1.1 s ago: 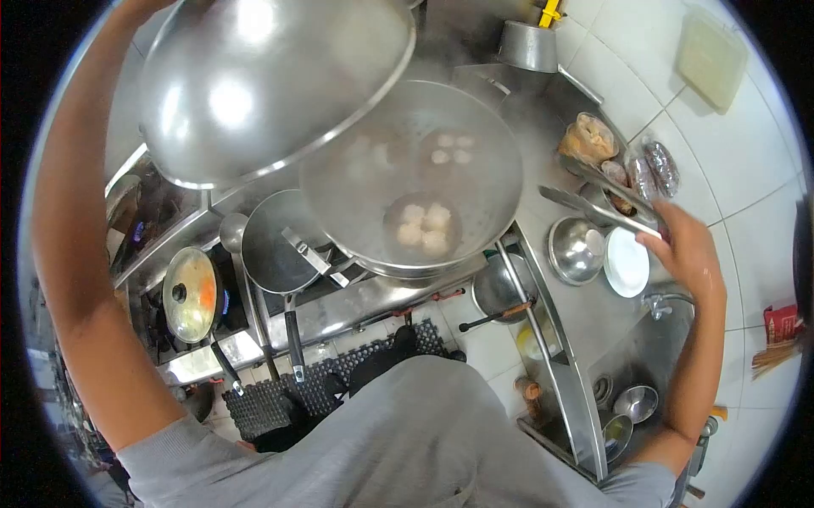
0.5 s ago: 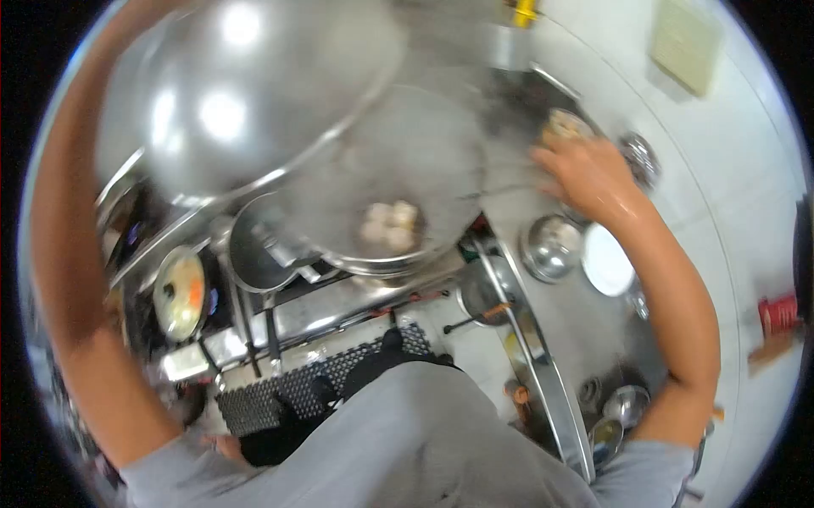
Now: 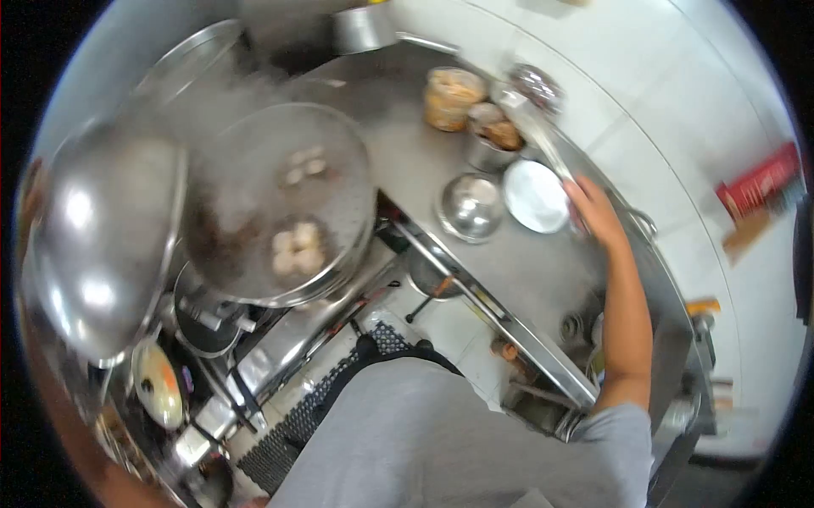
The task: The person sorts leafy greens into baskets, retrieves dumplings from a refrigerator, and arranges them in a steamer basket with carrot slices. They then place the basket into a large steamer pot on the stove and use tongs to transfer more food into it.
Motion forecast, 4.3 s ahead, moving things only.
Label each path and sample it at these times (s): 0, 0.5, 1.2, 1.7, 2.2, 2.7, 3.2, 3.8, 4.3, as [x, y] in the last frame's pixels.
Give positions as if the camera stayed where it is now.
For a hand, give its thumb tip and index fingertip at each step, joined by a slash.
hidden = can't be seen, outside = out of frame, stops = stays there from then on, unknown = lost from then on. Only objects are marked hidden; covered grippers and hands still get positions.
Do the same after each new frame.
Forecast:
domed steel steamer lid: [108, 235] [124, 228] [122, 248] [142, 222] [154, 198] [153, 211] [139, 242] [195, 196] [265, 186]
metal tongs: [544, 144] [406, 189] [325, 239] [430, 176] [601, 202] [482, 116] [334, 160] [548, 130] [622, 274]
dark bamboo basket of large pale dumplings: [299, 251] [299, 251] [299, 251] [346, 171] [550, 186] stops
orange-brown bamboo basket of small dumplings: [305, 168] [305, 168] [305, 168] [305, 168] [305, 168] [305, 168] [305, 168] [454, 101] [573, 243]
right hand: [566, 180]/[565, 188] [460, 188]/[448, 150] [348, 215]/[344, 211] [478, 167]/[487, 145] [617, 211]/[623, 194] [512, 131]/[510, 98] [340, 165]/[347, 157] [582, 140]/[591, 118] [637, 284]/[648, 275]

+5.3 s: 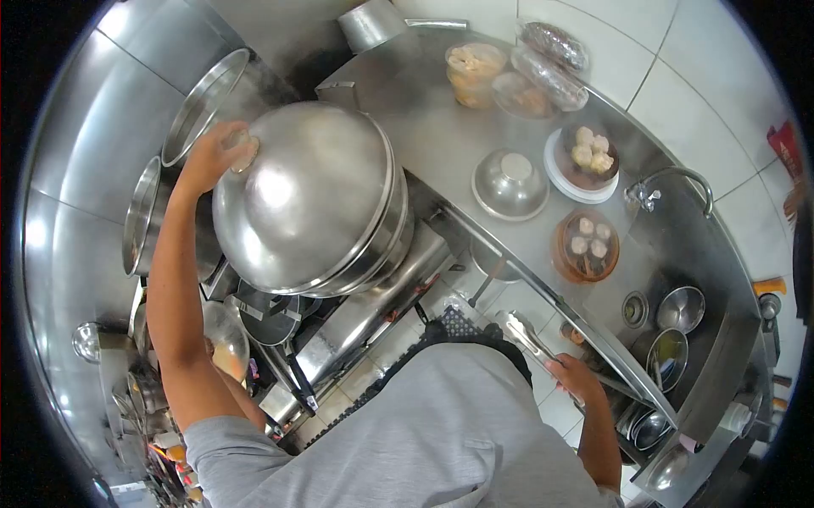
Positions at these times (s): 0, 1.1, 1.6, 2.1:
left hand: [248, 144]/[242, 123] [480, 345]/[485, 315] [447, 345]/[445, 320] [452, 338]/[450, 314]
right hand: [549, 359]/[553, 365] [620, 168]/[626, 157] [601, 162]/[596, 150] [600, 158]/[601, 147]

